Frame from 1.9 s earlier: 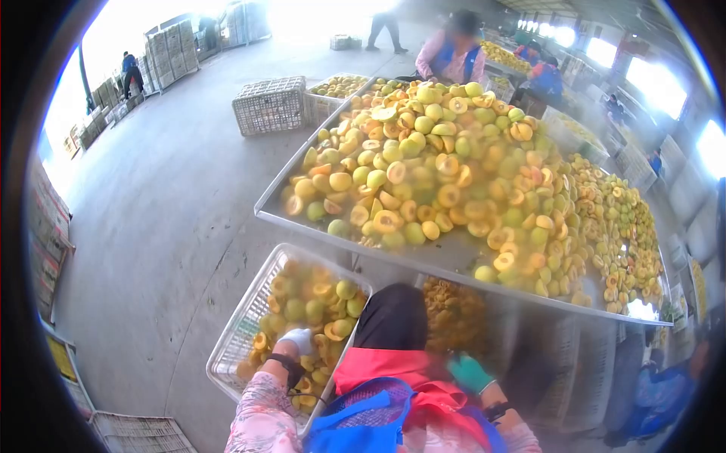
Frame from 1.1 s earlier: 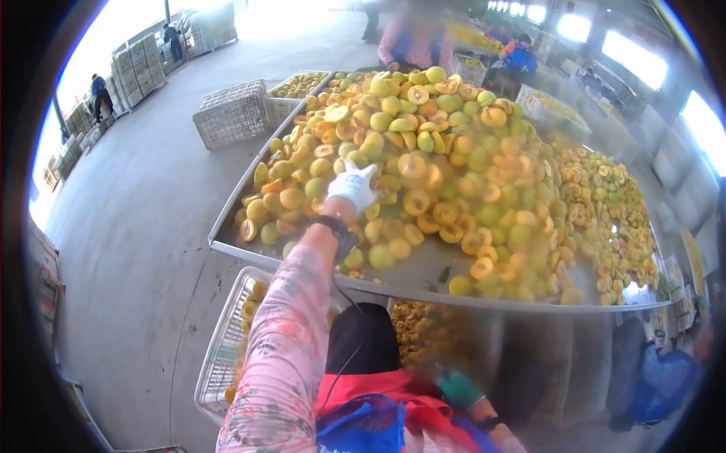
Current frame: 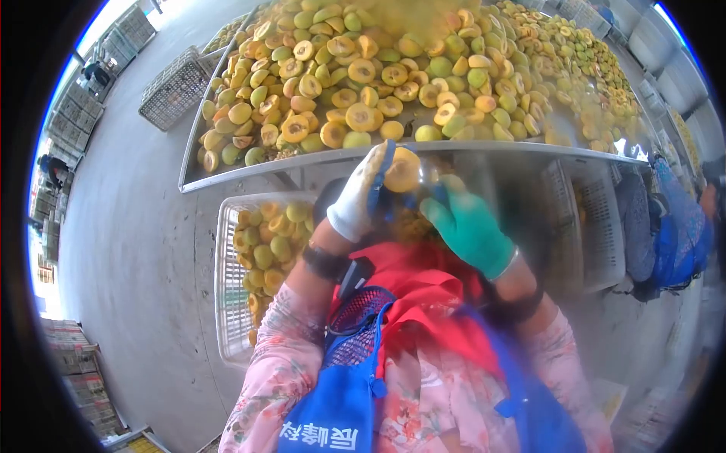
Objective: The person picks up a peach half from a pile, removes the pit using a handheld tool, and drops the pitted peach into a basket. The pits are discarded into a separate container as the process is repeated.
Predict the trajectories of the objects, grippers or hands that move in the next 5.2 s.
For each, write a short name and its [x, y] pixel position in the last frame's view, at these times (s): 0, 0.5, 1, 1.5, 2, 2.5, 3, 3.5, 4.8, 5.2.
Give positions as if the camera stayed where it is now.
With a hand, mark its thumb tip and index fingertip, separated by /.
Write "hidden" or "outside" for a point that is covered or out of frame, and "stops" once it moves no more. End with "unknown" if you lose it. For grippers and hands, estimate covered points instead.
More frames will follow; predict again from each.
blue-handled metal pitting tool: [431, 178] [426, 210] [425, 221] [422, 212] [422, 227] [430, 219] [428, 216] [435, 217] [436, 177] [414, 195]
yellow peach half: [400, 170] [412, 200] [415, 207] [412, 199] [413, 214] [422, 204] [420, 200] [425, 191] hidden hidden
yellow peach half: [360, 117] [360, 117] [360, 117] [360, 117] [360, 117] [360, 117] [360, 117] [360, 117] [381, 134] [401, 182]
left hand: [391, 160]/[410, 155] [426, 214]/[422, 177] [403, 170]/[429, 190] [395, 161]/[421, 180] [423, 195]/[431, 205] [420, 176]/[436, 183] [413, 176]/[431, 183] [410, 163]/[433, 175] [386, 121]/[382, 118] [408, 180]/[407, 156]
right hand: [426, 204]/[434, 189] [424, 226]/[435, 208] [421, 232]/[431, 221] [415, 222]/[426, 209] [419, 235]/[421, 220] [421, 225]/[419, 234] [424, 216]/[422, 235] [440, 209]/[431, 225] [429, 196]/[432, 196] [411, 207]/[423, 197]

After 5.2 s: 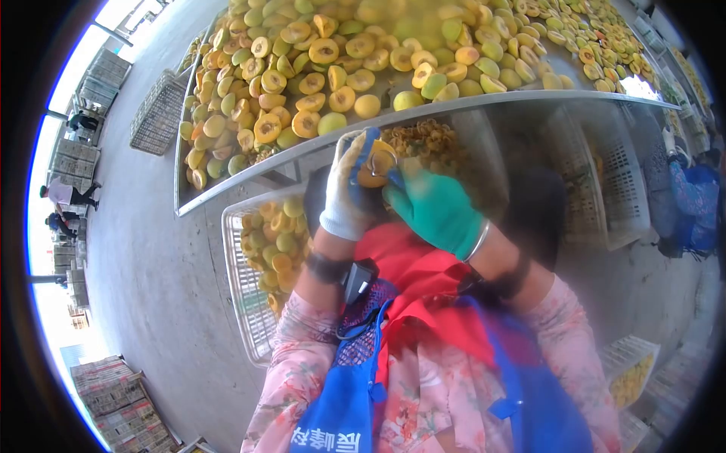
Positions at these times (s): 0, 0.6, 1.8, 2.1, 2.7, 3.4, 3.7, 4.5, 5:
blue-handled metal pitting tool: [390, 176] [403, 189] [405, 200] [406, 198] [437, 200] [477, 178] [439, 163] [412, 205] [405, 211]
yellow peach half: [375, 163] [391, 178] [394, 185] [393, 183] [258, 211] hidden hidden hidden hidden
yellow peach half: [306, 125] [306, 125] [306, 125] [306, 125] [306, 125] [304, 136] [369, 167] [396, 194] [396, 196]
peach pit: hidden hidden hidden hidden hidden hidden [368, 168] [397, 192] hidden
left hand: [382, 160]/[376, 133] [366, 149]/[397, 142] [376, 163]/[410, 159] [369, 147]/[406, 144] [263, 197]/[242, 186] [308, 136]/[300, 122] [361, 160]/[363, 149] [376, 168]/[399, 162] [372, 167]/[401, 165]
right hand: [389, 190]/[402, 176] [400, 204]/[409, 188] [404, 206]/[403, 227] [403, 207]/[400, 221] [438, 221]/[447, 220] [472, 188]/[485, 185] [437, 185]/[442, 185] [408, 221]/[422, 207] [399, 223]/[405, 227]

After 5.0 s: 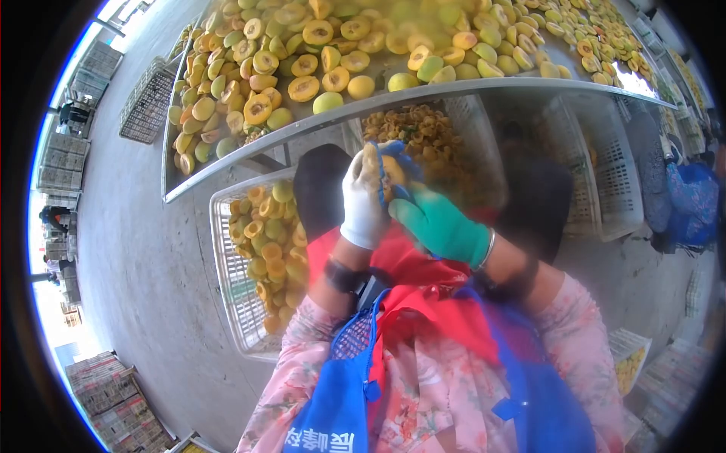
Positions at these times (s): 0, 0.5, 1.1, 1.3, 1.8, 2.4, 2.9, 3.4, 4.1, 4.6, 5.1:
blue-handled metal pitting tool: [399, 191] [395, 189] [422, 169] [442, 165] [450, 171] [483, 179] [456, 175] [410, 169] [404, 188] [407, 195] [426, 187]
yellow peach half: [390, 177] [388, 168] [359, 158] [271, 191] hidden hidden hidden hidden hidden hidden hidden
yellow peach half: [303, 88] [303, 88] [303, 88] [303, 88] [309, 85] [340, 127] [364, 155] [383, 163] [392, 171] [400, 172] [418, 169]
peach pit: hidden hidden [411, 155] [438, 155] hidden hidden hidden hidden hidden hidden hidden
left hand: [366, 145]/[396, 144] [374, 143]/[400, 141] [324, 132]/[359, 127] [250, 172]/[262, 163] [315, 85]/[297, 69] [337, 113]/[340, 104] [341, 128]/[365, 131] [360, 138]/[381, 141] [373, 149]/[396, 138] [378, 155]/[400, 141] [398, 149]/[420, 137]
right hand: [394, 204]/[399, 208] [401, 190]/[396, 216] [422, 183]/[418, 194] [441, 190]/[445, 183] [445, 182]/[451, 171] [488, 190]/[493, 189] [490, 197]/[496, 195] [409, 193]/[419, 176] [395, 205]/[404, 189] [406, 204]/[404, 219] [428, 193]/[423, 218]

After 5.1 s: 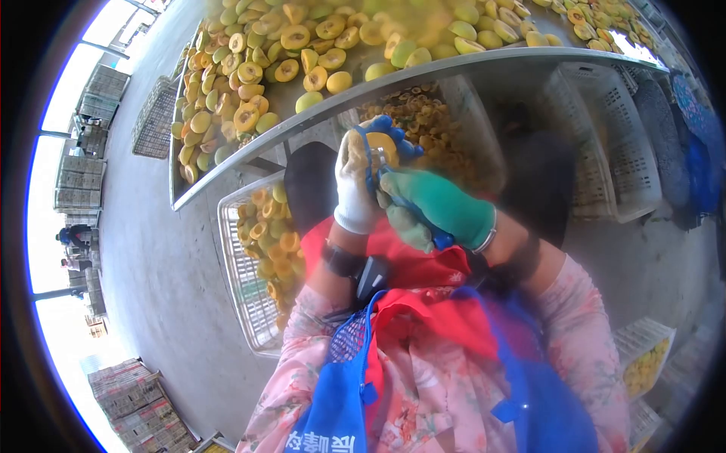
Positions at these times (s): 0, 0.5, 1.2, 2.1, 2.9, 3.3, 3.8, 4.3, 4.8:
blue-handled metal pitting tool: [386, 170] [407, 144] [398, 126] [382, 106] [396, 108] [399, 108] [383, 132] [385, 138] [389, 139]
yellow peach half: [380, 153] [294, 176] hidden hidden hidden hidden hidden hidden hidden
greenish-yellow peach half: [309, 103] [309, 103] [300, 98] [352, 124] [372, 122] [367, 124] [367, 122] [370, 124] [377, 122]
left hand: [353, 135]/[384, 121] [264, 158]/[290, 144] [303, 83]/[299, 88] [324, 105]/[353, 104] [355, 110]/[365, 103] [346, 108]/[362, 102] [344, 107]/[357, 99] [350, 106]/[366, 103] [354, 102]/[375, 105]
right hand: [388, 175]/[386, 203] [415, 158]/[415, 171] [402, 141]/[406, 146] [377, 126]/[377, 116] [383, 127]/[379, 121] [386, 129]/[384, 126] [380, 149]/[375, 139] [380, 156]/[377, 147] [383, 156]/[384, 167]

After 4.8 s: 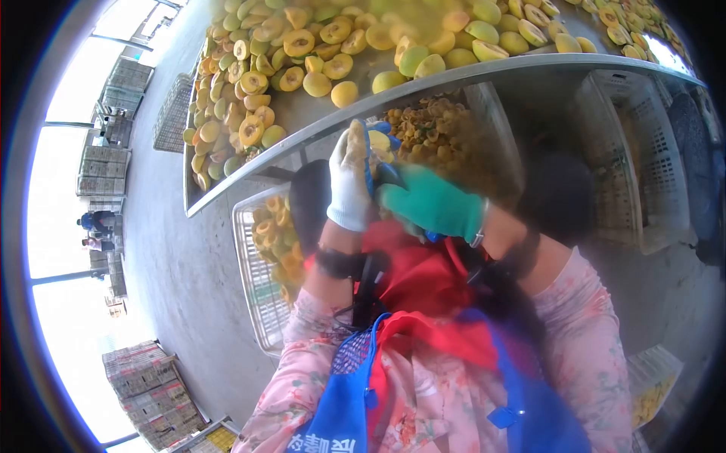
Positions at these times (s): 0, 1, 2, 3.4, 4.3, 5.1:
blue-handled metal pitting tool: [387, 172] [404, 159] [393, 141] [385, 164] [408, 144] [383, 153]
greenish-yellow peach half: [378, 147] [262, 198] hidden hidden hidden hidden
yellow peach half: [316, 84] [316, 84] [329, 124] [371, 145] hidden hidden
yellow peach half: [338, 66] [338, 66] [338, 66] [338, 66] [342, 64] [369, 143]
left hand: [350, 126]/[377, 126] [232, 188]/[262, 176] [298, 105]/[338, 90] [342, 124]/[383, 115] [353, 72]/[338, 54] [342, 106]/[381, 112]
right hand: [379, 193]/[381, 203] [408, 187]/[412, 175] [387, 162]/[393, 147] [389, 172]/[387, 191] [404, 160]/[411, 155] [379, 176]/[392, 158]

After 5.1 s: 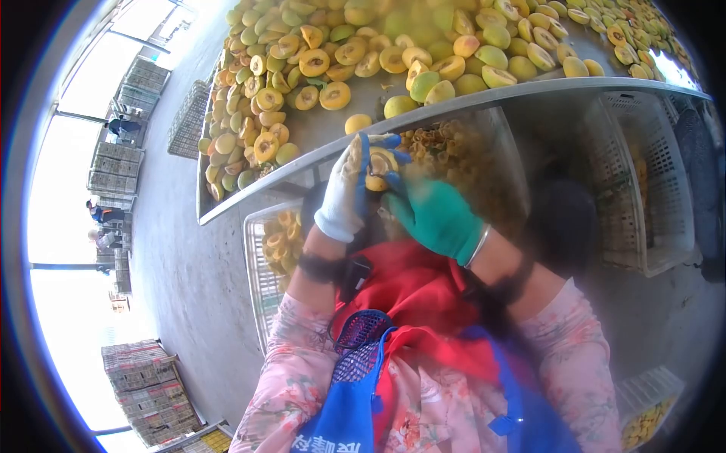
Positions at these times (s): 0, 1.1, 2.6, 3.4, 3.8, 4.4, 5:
blue-handled metal pitting tool: [392, 179] [394, 187] [418, 159] [391, 193] [389, 193] [390, 195] [385, 204]
yellow peach half: [335, 95] [335, 95] [332, 108] [376, 174] [375, 179] [383, 176] [382, 182]
left hand: [354, 133]/[392, 139] [365, 146]/[393, 141] [342, 99]/[331, 93] [356, 153]/[361, 140] [351, 151]/[377, 142] [351, 156]/[377, 141] [352, 157]/[387, 146]
right hand: [388, 202]/[401, 183] [391, 205]/[394, 219] [413, 176]/[419, 168] [384, 209]/[390, 194] [388, 210]/[389, 196] [387, 215]/[387, 226] [392, 205]/[392, 228]

